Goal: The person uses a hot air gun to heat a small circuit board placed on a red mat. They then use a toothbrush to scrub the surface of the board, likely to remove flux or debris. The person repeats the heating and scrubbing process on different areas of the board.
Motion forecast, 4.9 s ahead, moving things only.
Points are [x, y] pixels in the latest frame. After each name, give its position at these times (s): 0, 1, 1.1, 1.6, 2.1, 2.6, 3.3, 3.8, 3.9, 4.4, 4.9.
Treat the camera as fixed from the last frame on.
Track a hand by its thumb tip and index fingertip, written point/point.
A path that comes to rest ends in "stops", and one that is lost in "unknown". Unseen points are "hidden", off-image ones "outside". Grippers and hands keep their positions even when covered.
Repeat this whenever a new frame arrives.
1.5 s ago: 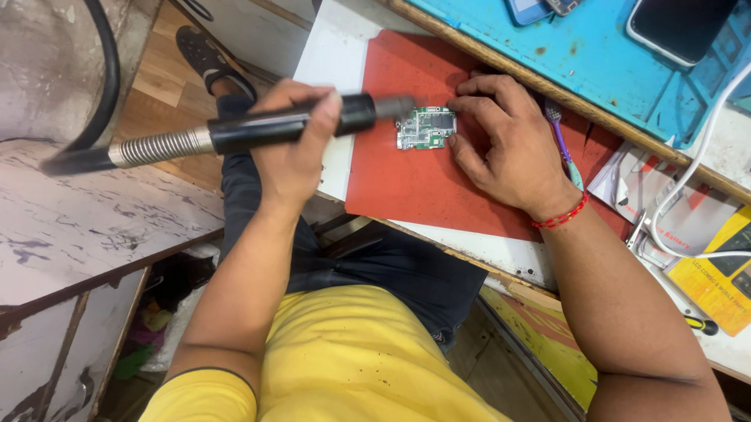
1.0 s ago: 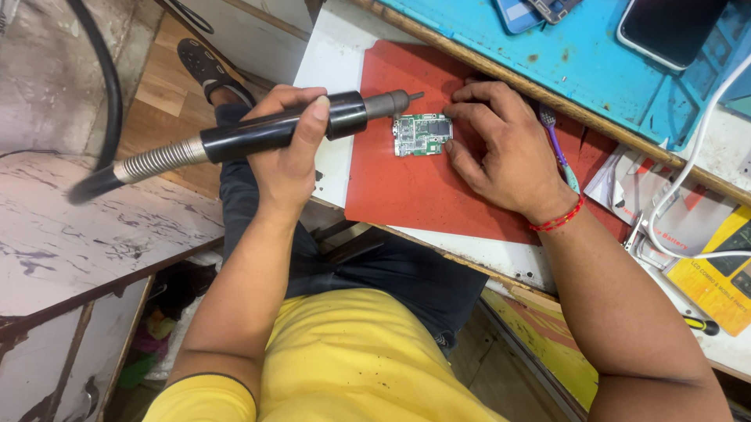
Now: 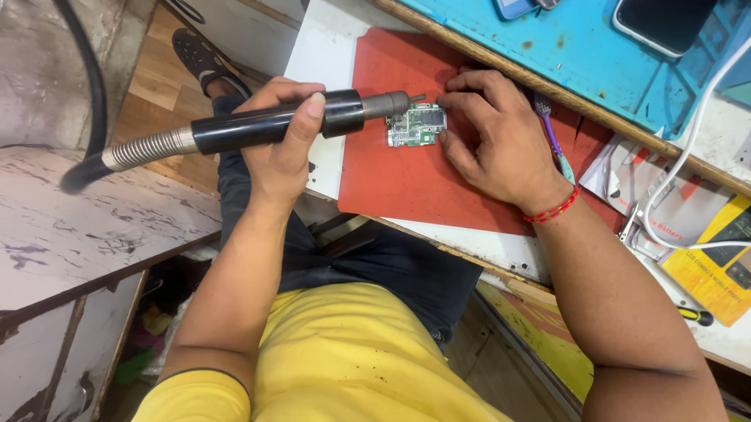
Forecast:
black hot air gun: [263, 125] [271, 136] [273, 141] [278, 147] [278, 146] [280, 144] [279, 134] [281, 140] [270, 124] stops
left hand: [318, 103]/[320, 96] [332, 117]/[332, 113] [337, 128]/[336, 122] [341, 141]/[340, 129] [337, 140]/[337, 125] [345, 139]/[342, 124] [343, 128]/[343, 120] [345, 134]/[346, 122] [328, 105]/[328, 96] [334, 113]/[330, 105] [336, 113]/[333, 105]

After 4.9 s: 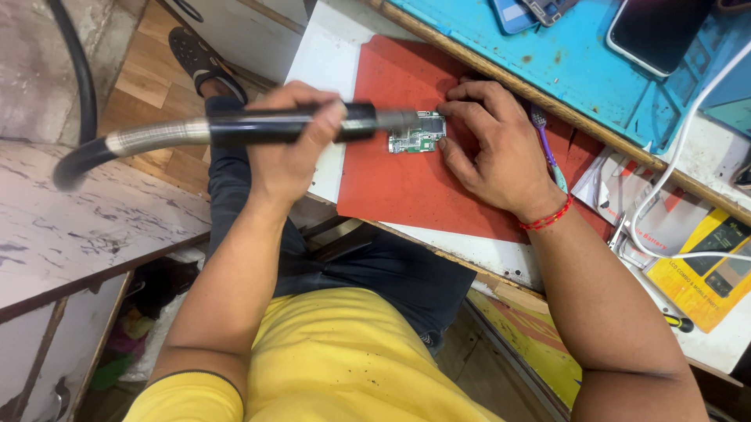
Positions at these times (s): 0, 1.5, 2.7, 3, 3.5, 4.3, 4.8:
black hot air gun: [276, 125] [281, 132] [296, 145] [304, 152] [281, 146] [277, 130] [279, 129]
left hand: [341, 114]/[337, 106] [348, 122]/[338, 111] [349, 131]/[348, 124] [361, 143]/[356, 127] [343, 130]/[339, 120] [345, 118]/[337, 110] [344, 120]/[337, 112]

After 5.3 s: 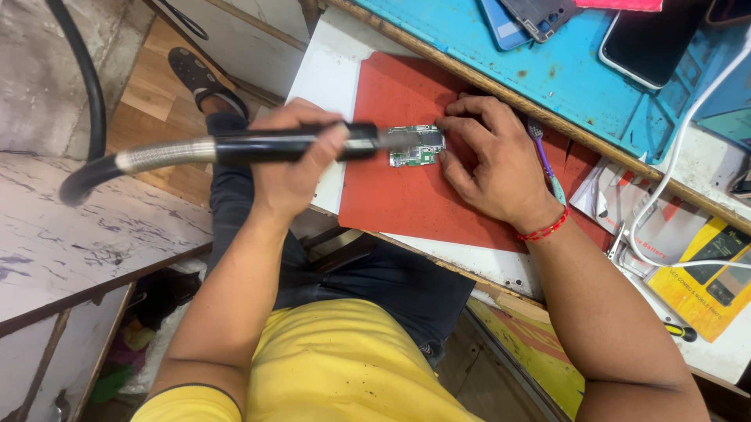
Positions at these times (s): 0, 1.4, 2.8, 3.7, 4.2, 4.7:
black hot air gun: [280, 145] [288, 151] [275, 143] [277, 155] stops
left hand: [343, 129]/[335, 121] [343, 135]/[338, 128] [339, 135]/[335, 130] [339, 148]/[335, 141] [333, 150]/[329, 143] [339, 149]/[334, 141]
right hand: [445, 156]/[442, 122] [444, 155]/[442, 121] [447, 165]/[441, 135] stops

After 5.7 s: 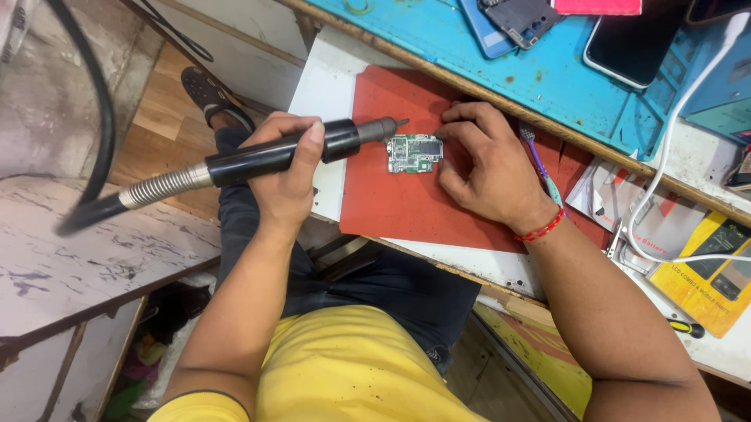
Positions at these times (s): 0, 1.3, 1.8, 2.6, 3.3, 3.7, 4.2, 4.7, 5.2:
black hot air gun: [269, 157] [281, 160] [290, 166] [283, 159] [266, 162] [277, 170] stops
left hand: [325, 136]/[321, 134] [334, 143]/[332, 137] [343, 152]/[337, 143] [342, 149]/[334, 135] [322, 143]/[322, 142] stops
right hand: [446, 163]/[442, 132] [446, 163]/[438, 134] [445, 164]/[437, 133] [441, 163]/[435, 133] [443, 166]/[435, 116] [436, 172]/[434, 128] [441, 169]/[438, 128] [439, 174]/[435, 131] [438, 178]/[429, 137]

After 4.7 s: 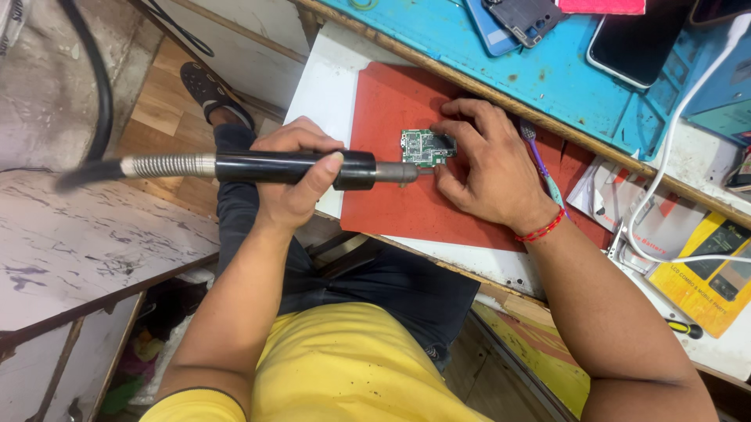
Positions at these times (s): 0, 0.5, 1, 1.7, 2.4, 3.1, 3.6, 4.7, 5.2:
small green circuit board: [428, 148] [423, 154] [424, 153] [426, 145] [418, 174] [412, 163] [410, 153] [416, 144] [406, 159]
right hand: [442, 170]/[439, 128] [442, 175]/[434, 133] [440, 175]/[433, 133] [439, 168]/[438, 126] [439, 191]/[425, 150] [427, 182]/[432, 138] [432, 175]/[432, 130] [439, 162]/[446, 131] [436, 171]/[434, 137]

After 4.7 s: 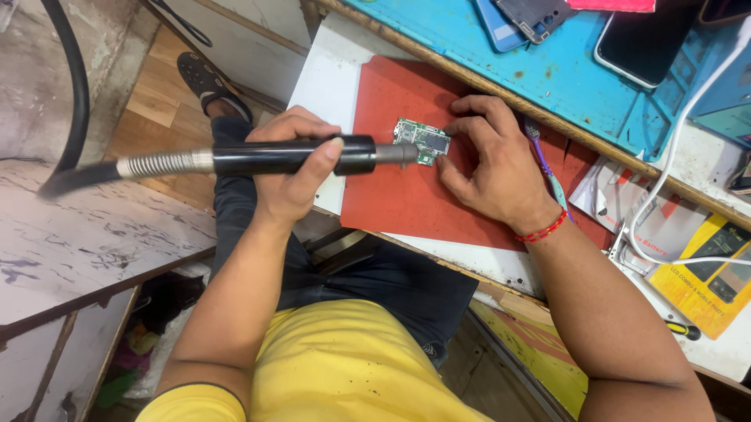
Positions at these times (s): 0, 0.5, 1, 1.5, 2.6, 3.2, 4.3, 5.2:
small green circuit board: [421, 142] [411, 158] stops
left hand: [337, 138]/[332, 131] [331, 147]/[328, 142] [327, 147]/[326, 137] [332, 141]/[331, 137] [333, 149]/[329, 143] [330, 129]/[324, 129] [339, 151]/[331, 146] [339, 140]/[325, 133]
right hand: [443, 161]/[452, 129] [440, 169]/[440, 135] [437, 173]/[435, 140] [437, 167]/[438, 135] [439, 169]/[438, 135] [440, 164]/[442, 133] stops

